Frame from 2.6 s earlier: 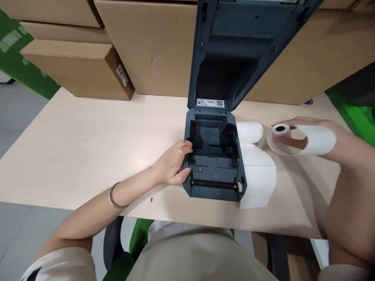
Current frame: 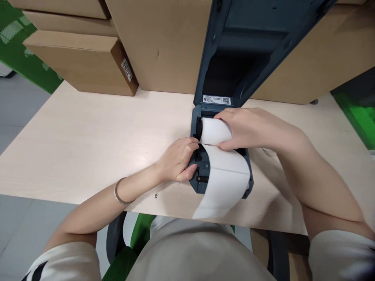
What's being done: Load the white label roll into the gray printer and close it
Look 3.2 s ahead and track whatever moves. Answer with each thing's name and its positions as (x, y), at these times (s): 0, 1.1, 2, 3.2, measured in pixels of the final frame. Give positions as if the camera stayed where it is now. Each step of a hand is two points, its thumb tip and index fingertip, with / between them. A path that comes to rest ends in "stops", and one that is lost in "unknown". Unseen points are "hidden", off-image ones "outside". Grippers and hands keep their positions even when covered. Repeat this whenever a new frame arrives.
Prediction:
left hand: (199, 169)/(202, 151) (198, 168)/(203, 149) (205, 196)/(217, 194) unknown
right hand: (221, 143)/(216, 125) (193, 202)/(202, 161) (339, 31)/(296, 16) (263, 205)/(249, 170)

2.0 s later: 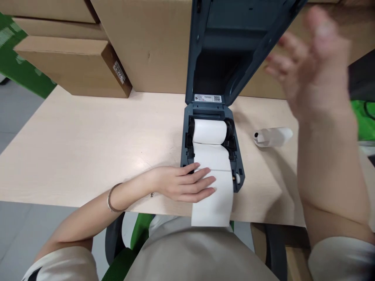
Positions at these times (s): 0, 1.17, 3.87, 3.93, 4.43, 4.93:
large white label roll: (209, 131) (209, 131) (209, 131) (209, 131) (208, 129) (267, 124)
right hand: (311, 29)/(273, 16) (252, 198)/(237, 164) unknown

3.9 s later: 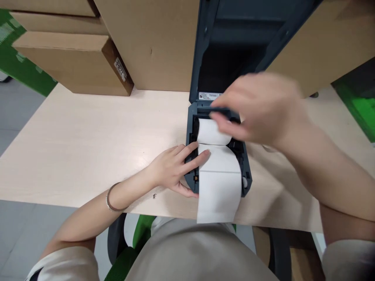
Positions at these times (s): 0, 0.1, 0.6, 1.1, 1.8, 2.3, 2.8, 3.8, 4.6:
large white label roll: (214, 132) (214, 132) (213, 130) (280, 126) (252, 131) (254, 134) stops
small white paper roll with black core: (282, 139) (282, 139) (282, 139) (282, 139) (282, 139) (282, 139) (277, 140) (270, 118) (209, 137)

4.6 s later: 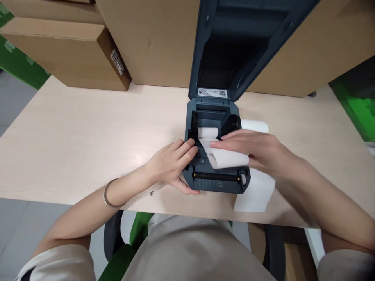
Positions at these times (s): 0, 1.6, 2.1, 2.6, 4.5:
left hand: (199, 198)/(203, 150) (202, 193)/(207, 177) (200, 196)/(206, 199) (206, 196)/(219, 204) (196, 178)/(208, 147)

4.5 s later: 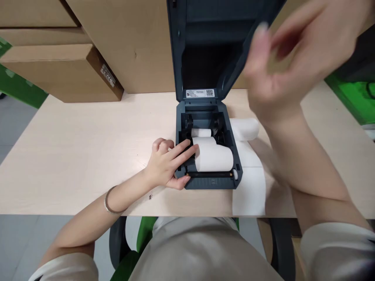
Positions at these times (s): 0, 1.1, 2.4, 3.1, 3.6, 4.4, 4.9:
large white label roll: (244, 130) (244, 130) hidden (218, 113) (201, 127) stops
small white paper roll with black core: (202, 133) (293, 115) (260, 119) stops
left hand: (190, 178)/(198, 147) (188, 179)/(188, 145) (189, 179)/(187, 147) (189, 181)/(188, 148) (190, 180)/(188, 148) (190, 181)/(188, 146) (190, 206)/(200, 160)
right hand: (249, 33)/(220, 66) (279, 127)/(281, 115) unknown

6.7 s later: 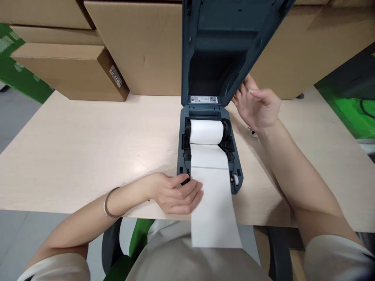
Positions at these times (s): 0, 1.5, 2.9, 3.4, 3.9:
left hand: (196, 193)/(194, 196) (195, 190)/(204, 181) unknown
right hand: (249, 87)/(228, 69) (238, 162)/(215, 98) unknown

